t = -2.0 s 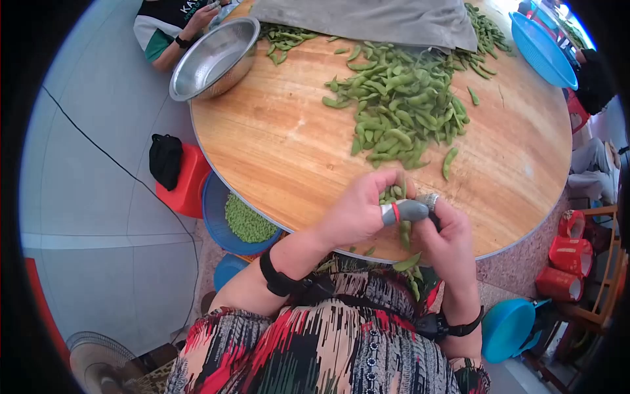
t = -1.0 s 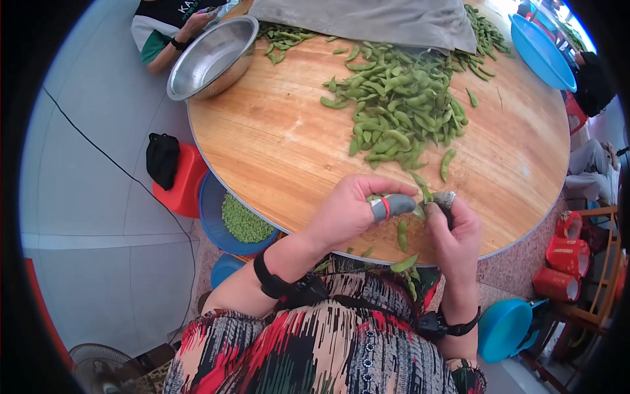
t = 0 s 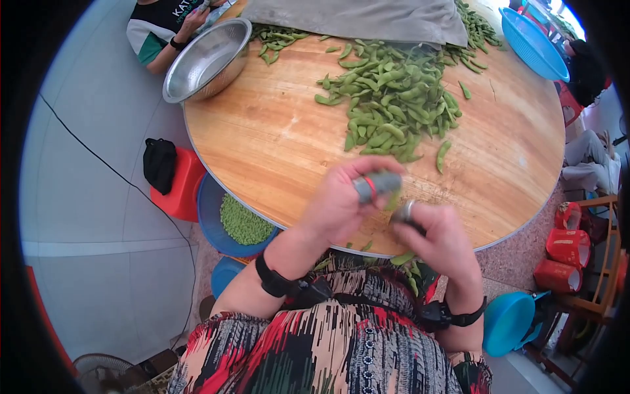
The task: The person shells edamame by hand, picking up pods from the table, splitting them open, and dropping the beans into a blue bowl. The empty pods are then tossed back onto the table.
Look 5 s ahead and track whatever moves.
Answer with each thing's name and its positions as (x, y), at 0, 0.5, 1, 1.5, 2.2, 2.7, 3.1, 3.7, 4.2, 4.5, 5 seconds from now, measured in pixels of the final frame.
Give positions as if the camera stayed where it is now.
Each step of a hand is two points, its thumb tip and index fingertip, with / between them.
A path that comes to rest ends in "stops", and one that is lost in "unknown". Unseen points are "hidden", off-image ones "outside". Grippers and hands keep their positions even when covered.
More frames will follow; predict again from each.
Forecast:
small black shelling knife: (415, 227) (454, 184) (430, 227) (426, 225) (441, 185) (441, 184) (437, 175) (430, 207) (437, 182) (405, 165) (401, 172)
green edamame pod: (442, 156) (423, 170) (409, 190) (412, 190) (418, 172) (417, 178) (414, 196) (405, 205) (389, 208) hidden hidden
handful of shelled beans: (380, 187) (373, 187) (377, 178) (386, 182) (397, 186) (395, 190) (393, 193) (363, 204) (333, 214) (198, 204) hidden
left hand: (392, 187)/(403, 177) (398, 192)/(408, 180) (409, 181)/(407, 178) (407, 184)/(412, 188) (416, 187)/(421, 157) (416, 181)/(428, 164) (415, 198)/(424, 157) (387, 212)/(410, 186) (339, 199)/(350, 188) (210, 205)/(207, 191) (342, 199)/(355, 177)
right hand: (399, 227)/(404, 224) (439, 188)/(443, 176) (427, 202)/(420, 224) (417, 200)/(411, 209) (424, 177)/(425, 174) (424, 178)/(428, 176) (425, 169)/(422, 172) (415, 193)/(409, 195) (432, 193)/(419, 189) (389, 167)/(394, 156) (390, 171)/(398, 166)

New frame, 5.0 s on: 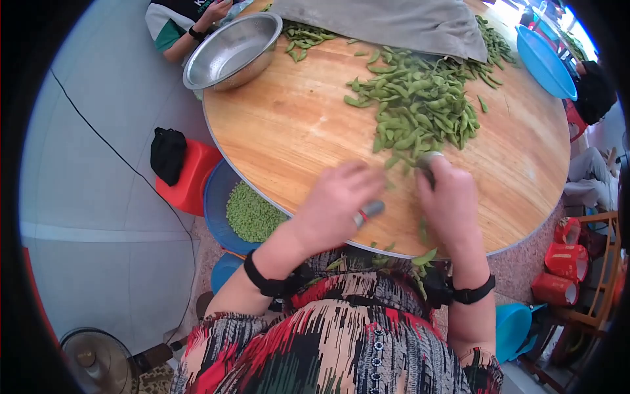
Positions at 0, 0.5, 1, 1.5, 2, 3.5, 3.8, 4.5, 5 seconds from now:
small black shelling knife: (428, 176) (459, 222) (437, 229) hidden hidden (424, 210) (412, 176) (437, 227) (445, 214)
green edamame pod: hidden (424, 187) (423, 194) (406, 188) (382, 169) (406, 275) hidden hidden hidden
green edamame pod: hidden hidden hidden hidden hidden (396, 161) (397, 169) (419, 184) (416, 191)
left hand: (372, 198)/(388, 178) (425, 203)/(427, 194) (424, 203)/(428, 202) (412, 202)/(413, 182) (368, 159)/(381, 149) (361, 171)/(370, 162) (379, 171)/(391, 161) (413, 193)/(414, 184) (421, 202)/(423, 189)
right hand: (418, 174)/(425, 170) (460, 198)/(447, 199) (437, 210)/(428, 219) (418, 205)/(414, 212) (390, 179)/(395, 184) (403, 216)/(405, 218) (406, 182)/(420, 182) (435, 205)/(430, 224) (428, 200)/(422, 209)

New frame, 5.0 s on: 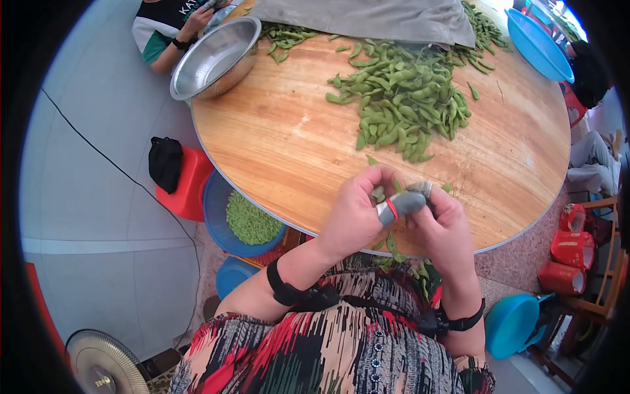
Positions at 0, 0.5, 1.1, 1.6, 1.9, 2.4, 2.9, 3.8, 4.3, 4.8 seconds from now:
small black shelling knife: (431, 211) (438, 170) (443, 180) (429, 229) (427, 240) (438, 192) hidden hidden (381, 243) (398, 219)
green edamame pod: hidden hidden (421, 166) (407, 197) (406, 216) (411, 170) (404, 162) hidden hidden hidden
handful of shelled beans: (378, 194) hidden hidden (372, 180) (377, 179) (384, 179) (385, 177) (362, 197) (349, 210) hidden
left hand: (405, 199)/(407, 185) (389, 237)/(420, 230) (404, 193)/(410, 176) (406, 178)/(404, 171) (411, 202)/(412, 196) (419, 181)/(412, 161) (390, 154)/(398, 138) (401, 243)/(410, 223) (361, 223)/(366, 214) (202, 190)/(205, 182)
right hand: (413, 196)/(407, 206) (427, 167)/(443, 169) (431, 178)/(427, 178) (424, 204)/(411, 211) (418, 212)/(405, 216) (421, 180)/(417, 178) (414, 167)/(408, 174) (416, 212)/(415, 214) (364, 229)/(367, 228) (385, 224)/(390, 213)

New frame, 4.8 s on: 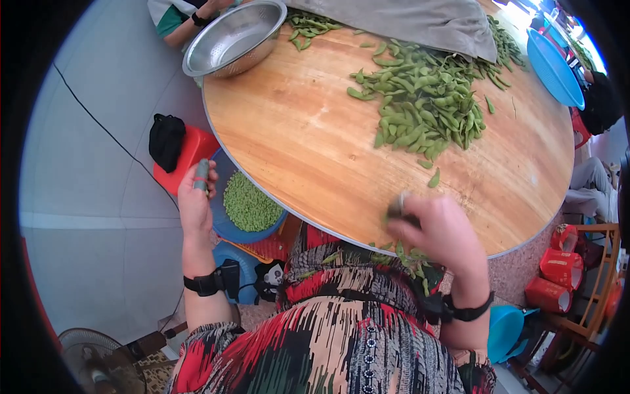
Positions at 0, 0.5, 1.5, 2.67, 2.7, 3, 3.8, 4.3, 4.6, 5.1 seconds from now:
small black shelling knife: (411, 221) (442, 171) (443, 232) (452, 209) (452, 209) (454, 203) (437, 224) (445, 223) (447, 202) (448, 174)
green edamame pod: hidden (436, 153) (431, 198) hidden hidden hidden hidden hidden hidden hidden
green edamame pod: hidden hidden hidden (428, 156) (428, 158) hidden hidden (421, 187) hidden hidden
handful of shelled beans: hidden hidden hidden hidden hidden hidden hidden (397, 180) (400, 184) (406, 190)
left hand: (207, 172)/(211, 164) (295, 167)/(300, 149) (428, 188)/(426, 185) (415, 191)/(429, 173) (416, 191)/(430, 171) (417, 205)/(431, 187) (423, 192)/(426, 188) (418, 196)/(418, 185) (401, 153)/(404, 147) (412, 191)/(426, 180)
right hand: (398, 225)/(403, 215) (430, 168)/(444, 168) (440, 208)/(430, 219) (433, 171)/(443, 170) (431, 171)/(441, 170) (441, 196)/(435, 202) (435, 202)/(428, 211) (437, 194)/(431, 208) (396, 172)/(406, 178) (438, 171)/(444, 168)

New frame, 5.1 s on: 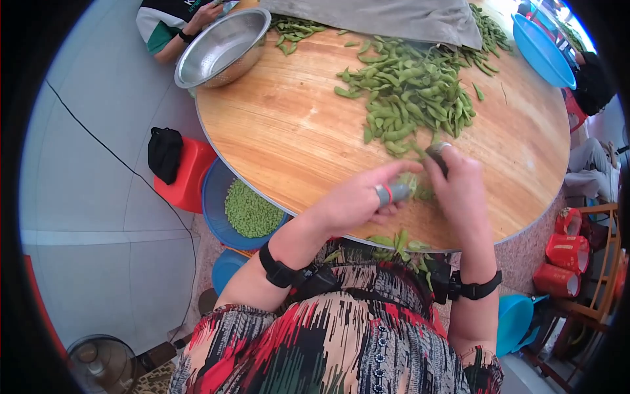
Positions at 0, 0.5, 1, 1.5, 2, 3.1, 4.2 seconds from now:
small black shelling knife: (439, 163) (464, 217) (445, 217) (448, 205) (450, 194) (443, 165) hidden
green edamame pod: (419, 151) (440, 180) (422, 168) (418, 178) (419, 196) hidden hidden
handful of shelled beans: (396, 181) (402, 187) (399, 183) (397, 180) (402, 192) hidden hidden
left hand: (403, 181)/(417, 170) (435, 202)/(436, 168) (428, 177)/(427, 178) (427, 194)/(426, 176) (422, 204)/(435, 169) (431, 203)/(429, 217) (428, 180)/(429, 174)
right hand: (429, 160)/(435, 157) (453, 190)/(441, 191) (441, 193)/(428, 192) (435, 191)/(424, 193) (429, 191)/(428, 188) (436, 165)/(442, 159) (437, 191)/(432, 200)

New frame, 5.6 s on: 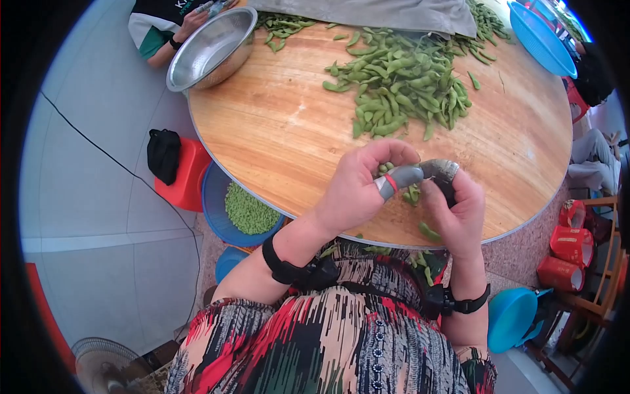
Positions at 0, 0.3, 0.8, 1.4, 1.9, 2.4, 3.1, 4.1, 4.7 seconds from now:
small black shelling knife: (445, 191) (446, 184) (456, 175) (450, 188) (429, 168) (427, 206) (422, 208) (432, 188) (422, 212)
green edamame pod: hidden hidden hidden hidden (403, 152) (390, 163) hidden hidden (392, 271)
handful of shelled beans: (385, 168) (388, 175) hidden hidden hidden hidden hidden (384, 197) hidden
left hand: (416, 178)/(415, 162) (418, 181)/(418, 163) (415, 170)/(420, 163) (358, 145)/(366, 132) (382, 173)/(389, 141) (401, 172)/(406, 173) (403, 173)/(410, 170) (404, 207)/(410, 159) (351, 155)/(352, 141)
right hand: (425, 184)/(425, 172) (428, 182)/(426, 173) (435, 180)/(430, 175) (429, 192)/(431, 183) (411, 167)/(424, 165) (427, 179)/(408, 179) (420, 184)/(400, 181) (412, 183)/(408, 188) (392, 222)/(403, 218)

